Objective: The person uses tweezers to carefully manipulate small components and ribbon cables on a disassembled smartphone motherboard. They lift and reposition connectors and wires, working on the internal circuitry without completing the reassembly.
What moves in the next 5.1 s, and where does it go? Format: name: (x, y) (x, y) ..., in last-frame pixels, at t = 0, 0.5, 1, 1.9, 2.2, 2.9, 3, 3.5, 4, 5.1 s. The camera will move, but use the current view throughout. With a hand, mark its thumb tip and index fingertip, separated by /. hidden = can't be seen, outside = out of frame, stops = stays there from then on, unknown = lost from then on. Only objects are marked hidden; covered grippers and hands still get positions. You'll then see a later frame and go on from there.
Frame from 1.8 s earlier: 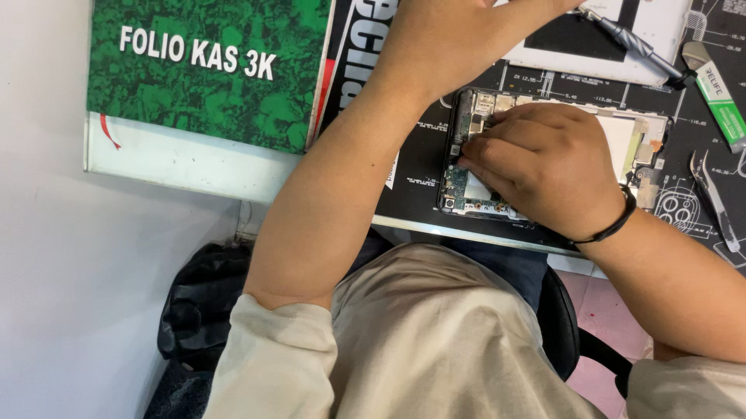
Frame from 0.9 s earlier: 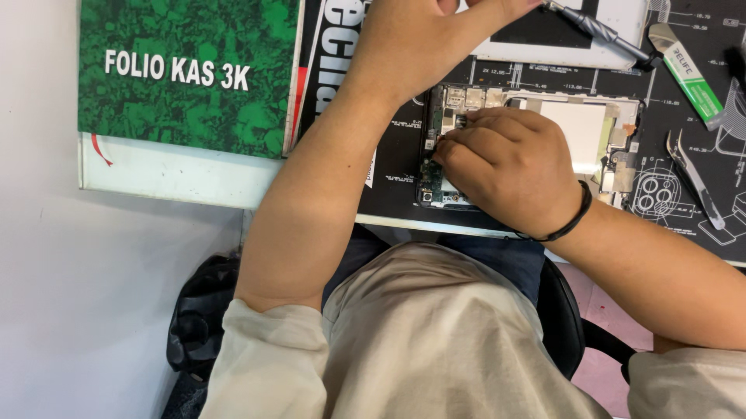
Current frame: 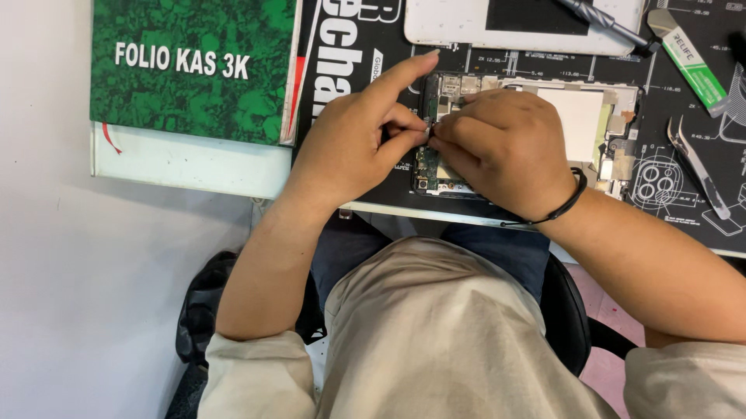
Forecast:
silver precision screwdriver: (604, 19) (604, 19) (604, 19) (604, 19) (604, 19) (616, 9) (629, 11) (493, 137) (460, 150) hidden
left hand: (419, 137)/(429, 58) (425, 141)/(432, 86) (426, 142)/(432, 98) (428, 133)/(428, 102) (421, 124)/(413, 99) (434, 185)/(433, 106) (432, 195)/(436, 102) (430, 204)/(437, 97) (432, 203)/(435, 99) (434, 202)/(437, 104)
right hand: (434, 145)/(447, 135) (437, 145)/(455, 136) (439, 144)/(458, 137) (444, 141)/(462, 136) (484, 113)/(501, 108) (653, 29)/(643, 22) (652, 26)/(648, 22) (520, 139)/(515, 119) (483, 153)/(487, 135) (474, 152)/(465, 136)

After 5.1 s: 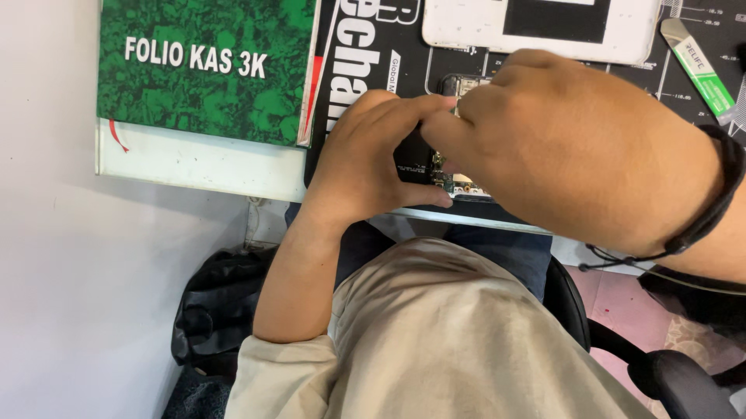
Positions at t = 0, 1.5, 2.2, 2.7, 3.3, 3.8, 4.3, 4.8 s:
silver precision screwdriver: hidden hidden (540, 109) (607, 80) (615, 80) (615, 78) (584, 93) (614, 60)
left hand: (444, 202)/(449, 102) (445, 197)/(444, 114) (448, 196)/(444, 116) (491, 121)/(491, 96) (525, 99)/(527, 77) (538, 95)/(536, 64) (490, 78)/(478, 54) (539, 89)/(541, 29)
right hand: (488, 149)/(479, 133) (462, 151)/(462, 123) (542, 132)/(542, 97) (611, 72)/(605, 78) (613, 79)/(612, 76) (612, 78)/(612, 73) (587, 78)/(596, 93) (622, 51)/(620, 61)

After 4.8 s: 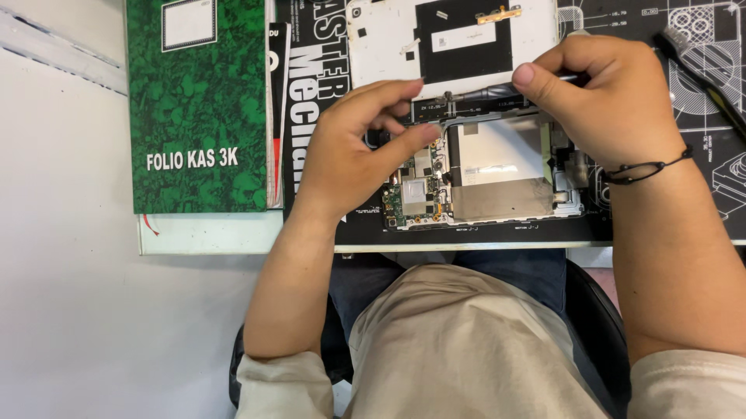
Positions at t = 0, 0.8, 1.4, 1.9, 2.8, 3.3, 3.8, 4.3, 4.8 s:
silver precision screwdriver: (506, 91) (505, 71) (485, 74) (474, 76) (484, 81) stops
curved metal tweezers: hidden hidden hidden hidden (543, 175) (543, 175) (543, 175) (576, 160) (402, 157)
left hand: (432, 135)/(421, 87) (435, 85)/(428, 42) (375, 70)/(371, 66) (377, 78)/(365, 88) (340, 74)/(378, 97) (335, 72)/(369, 105) (350, 72)/(378, 101) (410, 142)/(409, 107) (412, 152)/(412, 113)
right hand: (519, 78)/(529, 82) (518, 73)/(533, 69) (503, 75)/(503, 62) (505, 85)/(496, 68) (433, 168)/(425, 156) (434, 175)/(435, 154) (495, 153)/(502, 144) (592, 157)/(596, 145) (452, 169)/(446, 156)

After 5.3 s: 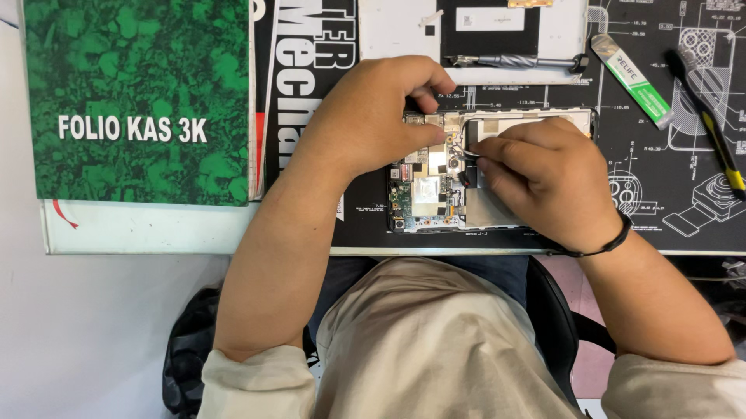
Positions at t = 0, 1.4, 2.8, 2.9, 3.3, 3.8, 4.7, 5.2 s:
curved metal tweezers: (474, 156) (477, 158) (484, 157) (484, 157) (488, 158) (533, 126) (505, 152) (494, 148)
left hand: (441, 139)/(449, 90) (443, 140)/(453, 95) (445, 143)/(459, 81) (443, 143)/(458, 80) (446, 144)/(459, 73) (443, 144)/(456, 90) stops
right hand: (484, 167)/(481, 154) (479, 173)/(479, 158) (486, 169)/(493, 162) (486, 172)/(491, 164) (485, 174)/(490, 168) (515, 139)/(525, 127) (492, 167)/(492, 149) (491, 160)/(492, 147)

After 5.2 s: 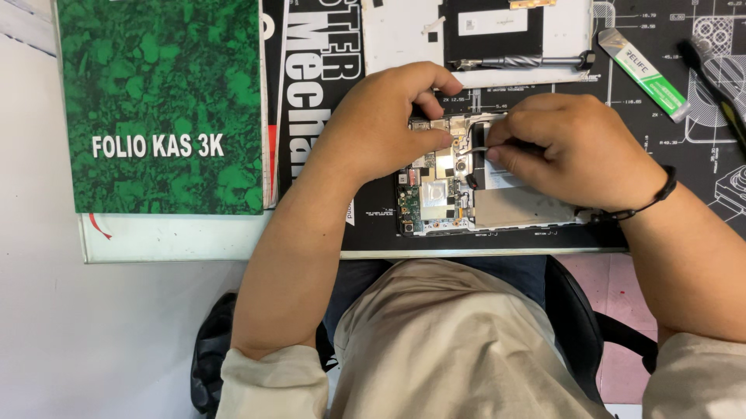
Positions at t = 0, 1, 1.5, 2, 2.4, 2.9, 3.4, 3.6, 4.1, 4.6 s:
curved metal tweezers: (490, 148) (509, 143) (487, 142) (508, 133) (509, 135) (508, 138) (509, 138) (511, 137) (487, 153) hidden
left hand: (447, 144)/(455, 92) (453, 147)/(457, 95) (455, 151)/(458, 94) (453, 149)/(460, 95) (452, 148)/(458, 96) (458, 146)/(462, 94) (457, 155)/(462, 100) (460, 154)/(468, 98) (453, 156)/(457, 108) (450, 151)/(460, 65)
right hand: (496, 158)/(495, 145) (499, 159)/(500, 139) (493, 148)/(490, 135) (494, 150)/(492, 133) (496, 151)/(498, 136) (494, 151)/(497, 138) (496, 151)/(498, 139) (501, 152)/(499, 139) (498, 157)/(508, 153) (487, 166)/(488, 159)

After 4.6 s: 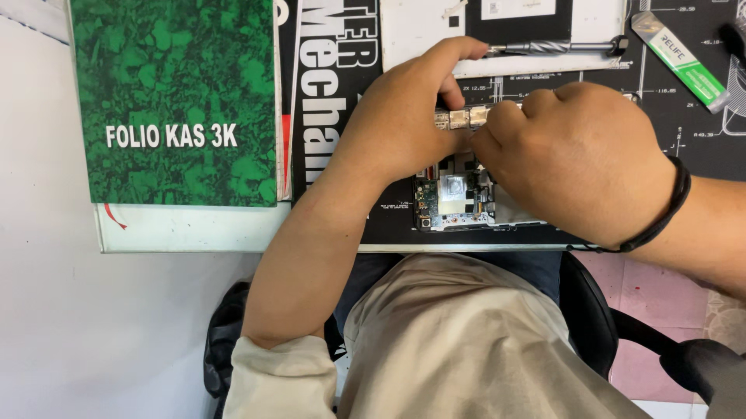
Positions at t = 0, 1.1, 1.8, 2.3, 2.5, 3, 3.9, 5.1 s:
curved metal tweezers: hidden hidden (538, 134) (524, 142) (527, 144) (647, 62) (616, 77) hidden
left hand: (468, 143)/(481, 51) (471, 140)/(482, 58) (467, 130)/(475, 74) (469, 126)/(477, 71) (465, 126)/(473, 72) (454, 74)/(424, 70) outside/(367, 40) outside/(367, 62)
right hand: (507, 158)/(507, 151) (509, 156)/(512, 156) (527, 143)/(539, 126) (517, 153)/(525, 137) (523, 153)/(531, 138) (640, 59)/(656, 52) (608, 73)/(615, 74) (553, 179)/(549, 158)

